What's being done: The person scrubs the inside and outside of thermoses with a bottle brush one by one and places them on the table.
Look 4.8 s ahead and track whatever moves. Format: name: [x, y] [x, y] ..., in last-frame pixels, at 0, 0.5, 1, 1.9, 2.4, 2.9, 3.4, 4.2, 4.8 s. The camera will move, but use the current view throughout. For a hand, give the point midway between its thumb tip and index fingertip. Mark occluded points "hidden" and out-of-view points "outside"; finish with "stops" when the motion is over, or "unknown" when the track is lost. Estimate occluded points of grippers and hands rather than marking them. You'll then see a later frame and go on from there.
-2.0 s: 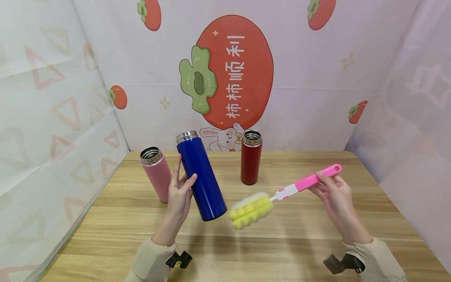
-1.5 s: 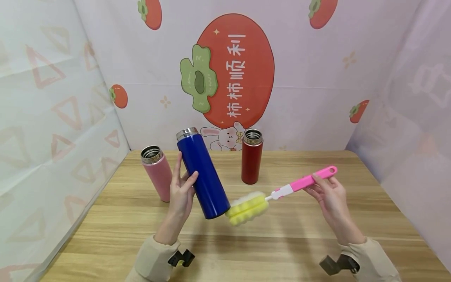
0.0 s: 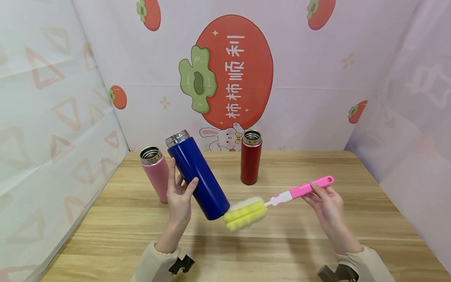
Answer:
pink-handled bottle brush with yellow sponge: [280, 199] [284, 197] [268, 203] [275, 203] [280, 200] [291, 195] [308, 197] [312, 199] [311, 199]
left hand: [183, 169] [181, 172] [185, 169] [184, 172] [182, 175] [185, 173] [193, 165] [197, 164] [195, 172]
right hand: [314, 184] [317, 183] [299, 188] [308, 188] [312, 187] [327, 185] [347, 189] [352, 191] [351, 191]

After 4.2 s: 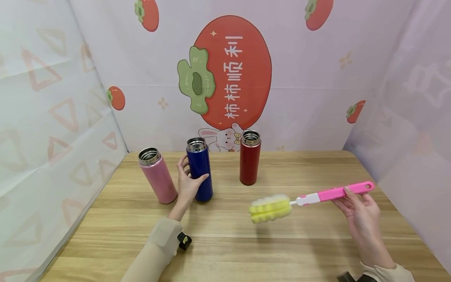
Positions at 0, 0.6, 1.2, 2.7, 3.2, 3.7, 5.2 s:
red thermos: [249, 158] [249, 158] [249, 158] [249, 158] [249, 158] [250, 158] [243, 187]
pink-handled bottle brush with yellow sponge: [311, 199] [310, 199] [311, 199] [321, 199] [325, 199] [325, 199] [314, 185]
left hand: [196, 165] [194, 172] [192, 174] [238, 160] [244, 152] [249, 149] [243, 177]
right hand: [351, 191] [349, 190] [350, 191] [363, 190] [364, 185] [361, 182] [348, 162]

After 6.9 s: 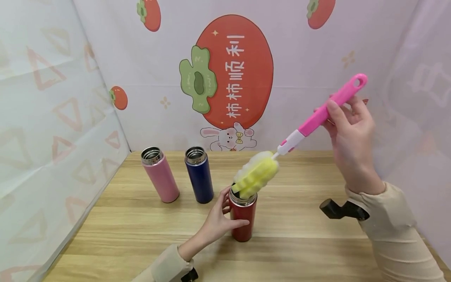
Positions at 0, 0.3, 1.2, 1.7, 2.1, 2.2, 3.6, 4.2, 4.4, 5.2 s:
red thermos: [243, 211] [243, 212] [243, 212] [243, 213] [242, 212] [242, 212] [235, 209] [227, 214] [224, 215] [217, 217]
pink-handled bottle brush with yellow sponge: [296, 138] [277, 129] [249, 144] [244, 160] [244, 168] [244, 171] [253, 195] [259, 201] [271, 198] [277, 196]
left hand: [241, 204] [241, 204] [241, 204] [242, 203] [242, 203] [242, 203] [239, 211] [234, 216] [231, 217] [225, 218]
right hand: [333, 96] [297, 83] [246, 112] [241, 130] [240, 140] [241, 143] [270, 183] [295, 186] [310, 182] [319, 180]

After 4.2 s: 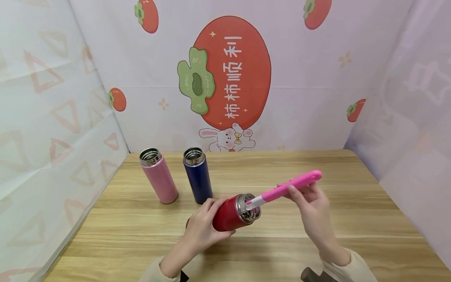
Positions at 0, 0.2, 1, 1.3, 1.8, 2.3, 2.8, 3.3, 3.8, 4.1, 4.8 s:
red thermos: [225, 215] [222, 215] [215, 218] [212, 217] [213, 217] [219, 217] [221, 217] [218, 217] stops
pink-handled bottle brush with yellow sponge: [256, 201] [268, 198] [274, 196] [270, 196] [262, 199] [249, 207] [250, 207] [265, 200] [281, 194] [282, 193] [271, 195]
left hand: [232, 217] [229, 217] [224, 218] [223, 217] [223, 217] [229, 218] stops
right hand: [292, 186] [307, 182] [316, 180] [310, 181] [298, 185] [275, 199] [280, 196] [305, 184] [323, 175] [323, 175] [312, 180]

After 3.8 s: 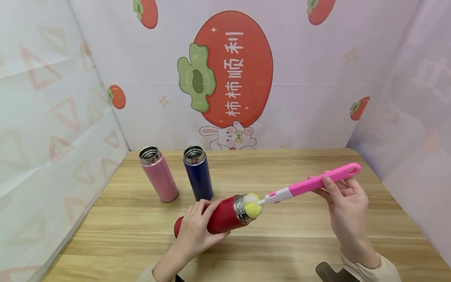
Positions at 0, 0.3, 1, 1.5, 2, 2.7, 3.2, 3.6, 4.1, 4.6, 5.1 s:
red thermos: [216, 217] [216, 217] [217, 217] [216, 216] [221, 217] [220, 217] [216, 219] [210, 221] [208, 221] stops
pink-handled bottle brush with yellow sponge: [283, 194] [284, 193] [273, 196] [265, 199] [250, 207] [256, 205] [271, 201] [278, 198] [282, 196] [293, 194] [302, 190]
left hand: [226, 218] [227, 217] [228, 216] [227, 217] [231, 218] [230, 219] [225, 221] [221, 221] [218, 221] stops
right hand: [327, 176] [327, 176] [315, 180] [301, 185] [273, 197] [291, 190] [313, 183] [321, 179] [327, 178] [338, 176] [351, 173]

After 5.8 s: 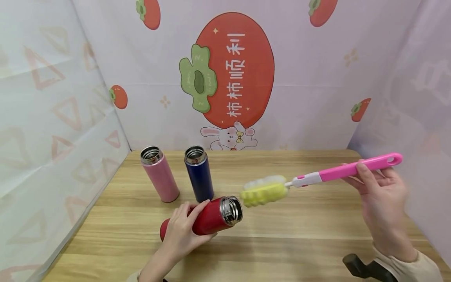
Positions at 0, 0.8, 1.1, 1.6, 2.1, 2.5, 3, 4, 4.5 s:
pink-handled bottle brush with yellow sponge: [318, 178] [302, 173] [300, 172] [299, 175] [302, 184] [302, 192] [305, 184] [312, 175] [309, 180]
left hand: [212, 219] [218, 220] [219, 220] [219, 218] [218, 215] [214, 214] [214, 217] [212, 208] [206, 195]
right hand: [363, 165] [346, 160] [344, 160] [345, 161] [346, 166] [345, 169] [345, 166] [356, 161] [352, 163]

